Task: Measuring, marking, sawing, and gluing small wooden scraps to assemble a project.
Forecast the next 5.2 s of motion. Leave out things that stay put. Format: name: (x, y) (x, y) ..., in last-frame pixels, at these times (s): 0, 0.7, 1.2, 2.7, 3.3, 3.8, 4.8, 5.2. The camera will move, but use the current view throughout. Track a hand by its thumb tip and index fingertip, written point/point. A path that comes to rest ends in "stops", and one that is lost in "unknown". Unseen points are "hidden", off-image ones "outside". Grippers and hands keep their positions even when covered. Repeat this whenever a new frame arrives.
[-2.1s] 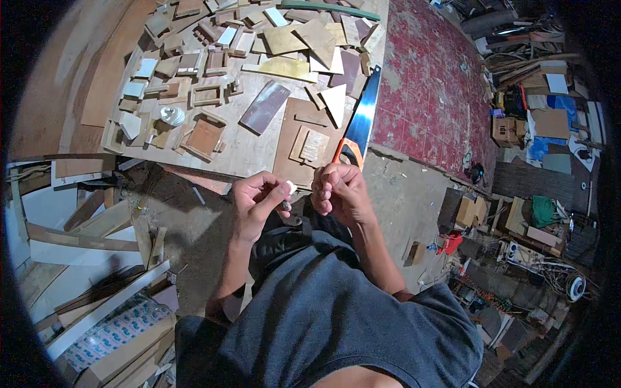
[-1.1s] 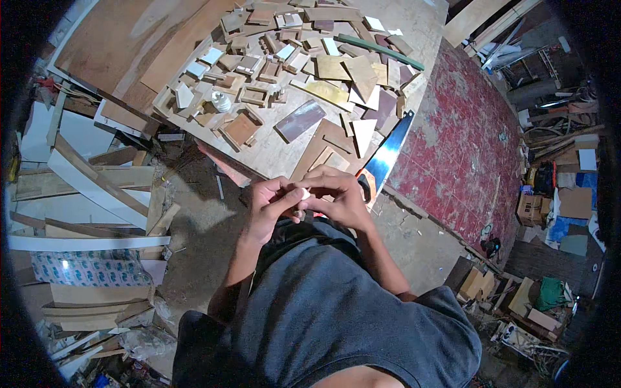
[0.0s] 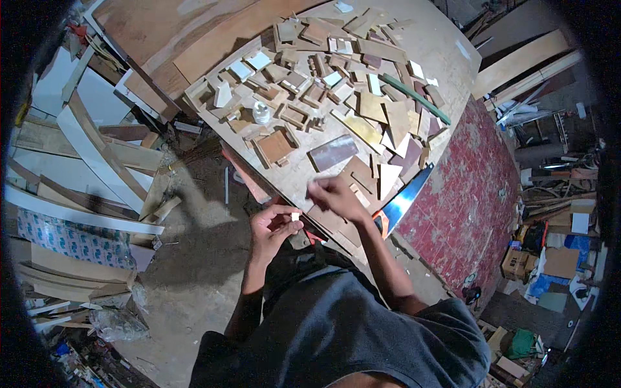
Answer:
small pale wooden block: (295, 216) (229, 188) (227, 186) (336, 309) (360, 324) (374, 329) (368, 327) (371, 336)
glue-coated applicator stick: (260, 111) (266, 107) (277, 102) (374, 294) (381, 323) (392, 324) (397, 350) (403, 339)
left hand: (301, 223)/(296, 212) (233, 192)/(224, 185) (229, 192)/(220, 185) (337, 321)/(324, 303) (361, 334)/(352, 314) (378, 341)/(366, 317) (366, 333)/(363, 318) (369, 348)/(364, 328)
right hand: (305, 186)/(310, 199) (268, 107)/(274, 107) (288, 95)/(293, 101) (402, 301)/(407, 300) (400, 335)/(407, 336) (409, 335)/(415, 336) (417, 368)/(413, 366) (422, 344)/(431, 345)

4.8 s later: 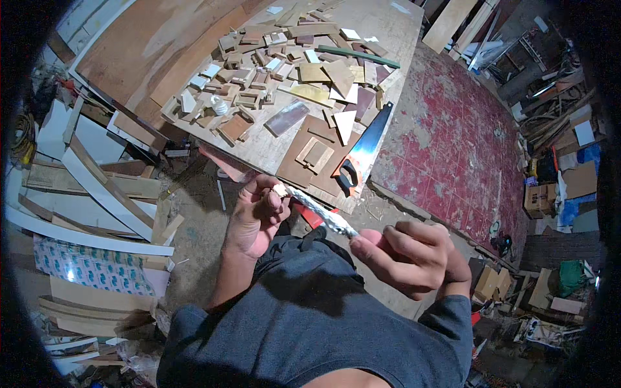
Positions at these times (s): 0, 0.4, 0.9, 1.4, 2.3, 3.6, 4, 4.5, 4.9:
small pale wooden block: (279, 190) (285, 200) (299, 198) (311, 197) (298, 185) (214, 109) (222, 104) (234, 114) (226, 112)
glue-coated applicator stick: (323, 212) (336, 204) (331, 208) (326, 199) (333, 205) (223, 101) (229, 98) (240, 104) (252, 114)
left hand: (274, 194)/(273, 182) (287, 218)/(273, 191) (303, 216)/(286, 190) (322, 207)/(302, 187) (301, 203)/(290, 177) (215, 116)/(204, 103) (219, 110)/(215, 96) (230, 116)/(228, 106) (243, 123)/(243, 113)
right hand: (383, 254)/(365, 243) (377, 215)/(385, 208) (364, 224)/(368, 222) (348, 230)/(360, 224) (372, 219)/(375, 220) (253, 117)/(242, 110) (259, 124)/(244, 104) (267, 129)/(253, 113) (280, 134)/(264, 120)

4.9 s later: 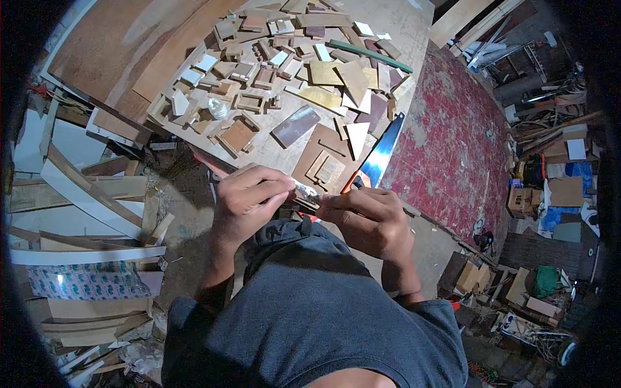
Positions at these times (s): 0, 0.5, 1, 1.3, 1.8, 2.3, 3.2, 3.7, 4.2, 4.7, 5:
small pale wooden block: (262, 176) (248, 171) (234, 167) (231, 167) (190, 159) (171, 185) (168, 194) (182, 190) (203, 163) (235, 188) (241, 194)
glue-coated applicator stick: (306, 192) (314, 195) (328, 171) (290, 163) (256, 99) (215, 102) (225, 103) (224, 97) (248, 137) (273, 184) (296, 198)
left hand: (285, 189)/(288, 183) (291, 192)/(293, 184) (234, 184)/(225, 160) (227, 182)/(224, 160) (190, 168)/(186, 160) (171, 191)/(166, 183) (165, 202)/(163, 197) (182, 197)/(175, 190) (204, 176)/(191, 158) (240, 203)/(222, 181) (245, 206)/(230, 186)
right hand: (340, 222)/(326, 211) (348, 217)/(340, 211) (363, 184)/(372, 179) (333, 162)/(338, 155) (276, 96)/(280, 95) (222, 99)/(222, 97) (229, 97)/(232, 97) (244, 89)/(244, 91) (280, 125)/(282, 124) (319, 191)/(323, 181) (342, 207)/(348, 200)

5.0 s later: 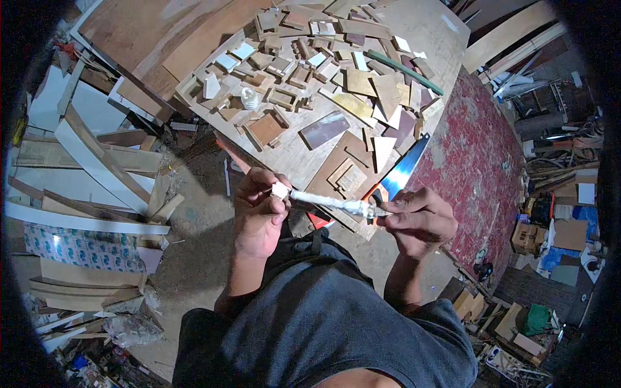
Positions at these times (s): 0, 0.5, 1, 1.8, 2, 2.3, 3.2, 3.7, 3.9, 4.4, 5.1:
small pale wooden block: (279, 191) (281, 196) (283, 196) (278, 196) (279, 197) (274, 207) (269, 239) (283, 248) (285, 246) (294, 241) (299, 237)
glue-coated applicator stick: (336, 204) (332, 204) (326, 206) (323, 213) (320, 212) (323, 210) (313, 245) (323, 254) (326, 258) (333, 247) (338, 235)
left hand: (282, 204)/(268, 181) (280, 210)/(268, 190) (283, 210)/(269, 184) (286, 211)/(260, 191) (286, 211)/(262, 196) (280, 218)/(257, 203) (277, 254)/(248, 223) (287, 263)/(261, 236) (292, 263)/(264, 237) (294, 258)/(273, 232) (300, 249)/(282, 230)
right hand: (378, 220)/(386, 214) (371, 224)/(381, 220) (368, 226)/(376, 217) (364, 232)/(372, 229) (362, 230)/(370, 229) (362, 232)/(369, 230) (356, 260)/(363, 261) (359, 271)/(366, 274) (363, 272)/(371, 273) (372, 259)/(380, 256) (372, 246)/(380, 239)

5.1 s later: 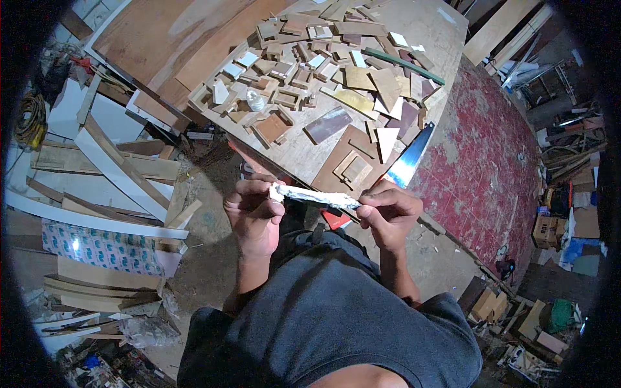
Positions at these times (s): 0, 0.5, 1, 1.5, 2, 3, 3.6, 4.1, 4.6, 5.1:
small pale wooden block: (277, 192) (282, 193) (297, 196) (297, 200) (294, 202) (274, 190) (280, 183) (285, 172) (277, 153) (256, 124)
glue-coated applicator stick: (319, 197) (326, 196) (326, 198) (323, 200) (324, 201) (311, 192) (320, 189) (326, 172) (310, 144) (288, 124)
left hand: (278, 204)/(261, 185) (288, 199)/(269, 188) (293, 202)/(292, 188) (293, 207)/(294, 193) (290, 208)/(292, 195) (259, 197)/(267, 189) (262, 185)/(272, 182) (265, 175)/(279, 174) (260, 150)/(270, 151) (244, 124)/(247, 127)
right hand: (355, 208)/(362, 199) (367, 205)/(374, 197) (357, 204)/(365, 199) (352, 203)/(360, 199) (359, 206)/(365, 203) (353, 204)/(361, 197) (362, 194)/(366, 188) (363, 172)/(366, 166) (349, 144)/(351, 138) (324, 121)/(324, 116)

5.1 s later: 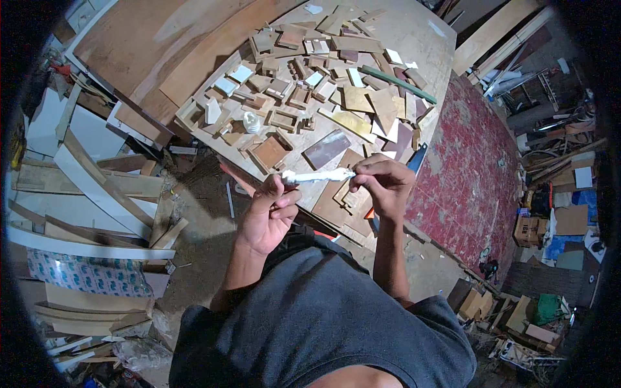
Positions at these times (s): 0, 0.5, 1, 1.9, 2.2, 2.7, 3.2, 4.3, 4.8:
small pale wooden block: (288, 178) (279, 153) (272, 146) (263, 149) (263, 159) (264, 173) (235, 176) (265, 180) (367, 204)
glue-coated applicator stick: (320, 176) (312, 154) (306, 144) (296, 158) (298, 153) (297, 170) (286, 133) (250, 119) (250, 119)
left hand: (275, 177)/(278, 181) (263, 154)/(267, 154) (259, 146)/(265, 146) (246, 152)/(258, 151) (250, 158)/(259, 157) (248, 176)/(259, 172) (223, 180)/(235, 178) (259, 188)/(257, 182) (354, 201)/(362, 202)
right hand: (358, 175)/(360, 170) (349, 153)/(351, 147) (342, 144)/(344, 139) (331, 155)/(333, 150) (332, 157)/(335, 153) (333, 169)/(336, 166) (310, 137)/(310, 134) (314, 155)/(316, 152) (369, 217)/(371, 196)

